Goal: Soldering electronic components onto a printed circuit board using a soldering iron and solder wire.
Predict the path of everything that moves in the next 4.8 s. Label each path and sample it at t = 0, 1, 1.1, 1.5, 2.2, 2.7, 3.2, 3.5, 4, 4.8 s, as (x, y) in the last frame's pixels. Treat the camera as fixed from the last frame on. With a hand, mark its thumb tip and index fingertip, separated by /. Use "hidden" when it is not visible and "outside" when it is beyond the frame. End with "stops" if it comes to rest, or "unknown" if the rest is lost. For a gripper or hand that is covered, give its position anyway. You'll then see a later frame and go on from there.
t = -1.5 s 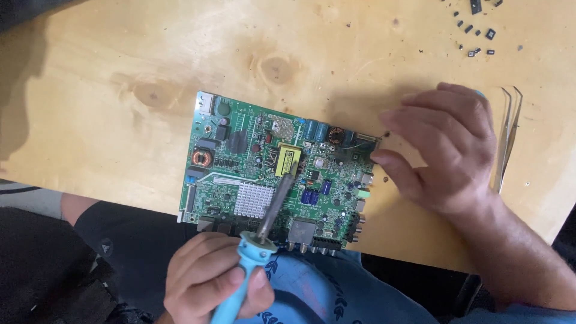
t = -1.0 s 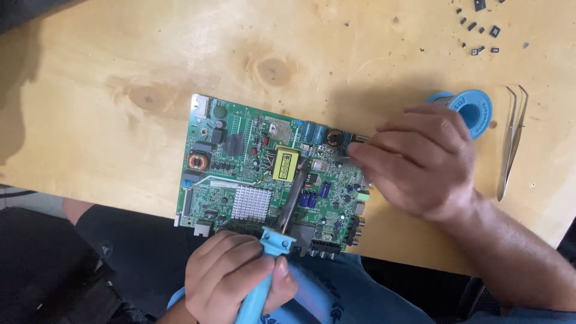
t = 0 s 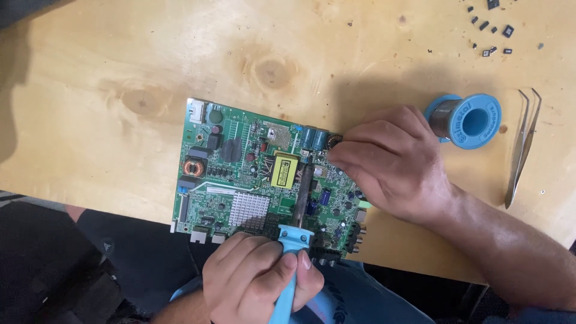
left hand: (309, 265)/(291, 257) (303, 259)/(290, 249) (304, 259)/(290, 250) (302, 258)/(293, 247) (299, 256)/(290, 242) (306, 260)/(292, 252) (307, 262)/(292, 248) (308, 262)/(291, 252) stops

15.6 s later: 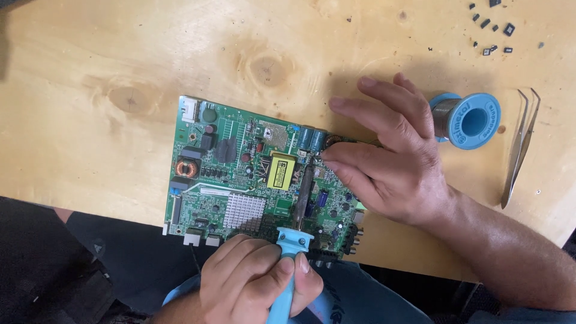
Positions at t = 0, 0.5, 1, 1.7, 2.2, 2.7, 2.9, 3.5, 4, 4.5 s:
blue-handled soldering iron: (292, 242) (294, 241) (291, 241) (293, 242) (292, 241) (290, 241) (291, 241) (293, 248) (235, 219) outside
thin solder wire: (319, 159) (319, 159) (321, 158) (322, 159) (321, 159) (323, 158) (322, 158) (326, 156) (355, 146) (353, 144)
left hand: (308, 267)/(290, 263) (309, 268)/(292, 260) (306, 265)/(287, 265) (308, 268)/(292, 259) (308, 267)/(287, 263) (305, 266)/(286, 262) (307, 268)/(290, 258) (306, 271)/(294, 261) (242, 230)/(204, 232) outside/(123, 5)
right hand: (326, 159)/(329, 157) (325, 159)/(329, 158) (327, 155)/(332, 157) (327, 155)/(331, 155) (327, 156)/(332, 155) (327, 156)/(332, 156) (328, 156)/(333, 155) (333, 151)/(336, 152) (364, 143)/(364, 138) (365, 143)/(362, 141)

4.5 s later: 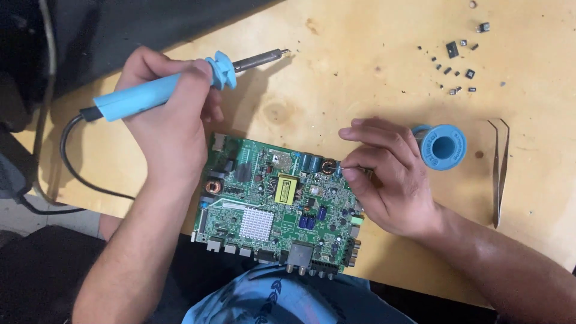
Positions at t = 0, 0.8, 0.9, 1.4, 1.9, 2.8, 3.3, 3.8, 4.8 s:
blue-handled soldering iron: (203, 76) (259, 268) (271, 269) (294, 253) (294, 250) (291, 248) (291, 248) (298, 251) (296, 251)
thin solder wire: (340, 168) (329, 176) (328, 178) (318, 182) (314, 180) (313, 181) (315, 181) (319, 183) (319, 184)
left hand: (201, 66)/(181, 82) (268, 280)/(250, 272) (278, 285)/(258, 284) (307, 273)/(286, 276) (306, 268)/(286, 272) (299, 264)/(288, 265) (300, 264)/(288, 264) (312, 270)/(294, 274) (309, 272)/(290, 271)
right hand: (349, 167)/(347, 166) (336, 172)/(336, 172) (339, 172)/(334, 174) (325, 182)/(324, 179) (323, 177)/(321, 178) (320, 179)/(321, 178) (325, 178)/(324, 177) (323, 180)/(329, 179) (324, 182)/(329, 180)

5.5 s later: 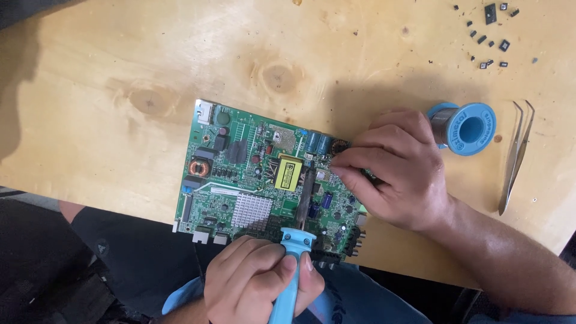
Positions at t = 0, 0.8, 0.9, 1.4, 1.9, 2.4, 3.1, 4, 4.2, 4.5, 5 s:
thin solder wire: (326, 166) (327, 166) (327, 166) (325, 165) (329, 163) (329, 164) (325, 164) (331, 163) (331, 162) (337, 160) (341, 154)
right hand: (331, 163)/(338, 161) (332, 163)/(338, 161) (331, 164)/(338, 161) (331, 163)/(338, 161) (336, 162)/(342, 159) (334, 163)/(341, 160) (331, 163)/(337, 161) (336, 159)/(344, 160) (338, 160)/(346, 161) (344, 154)/(349, 156) (351, 149)/(352, 148)

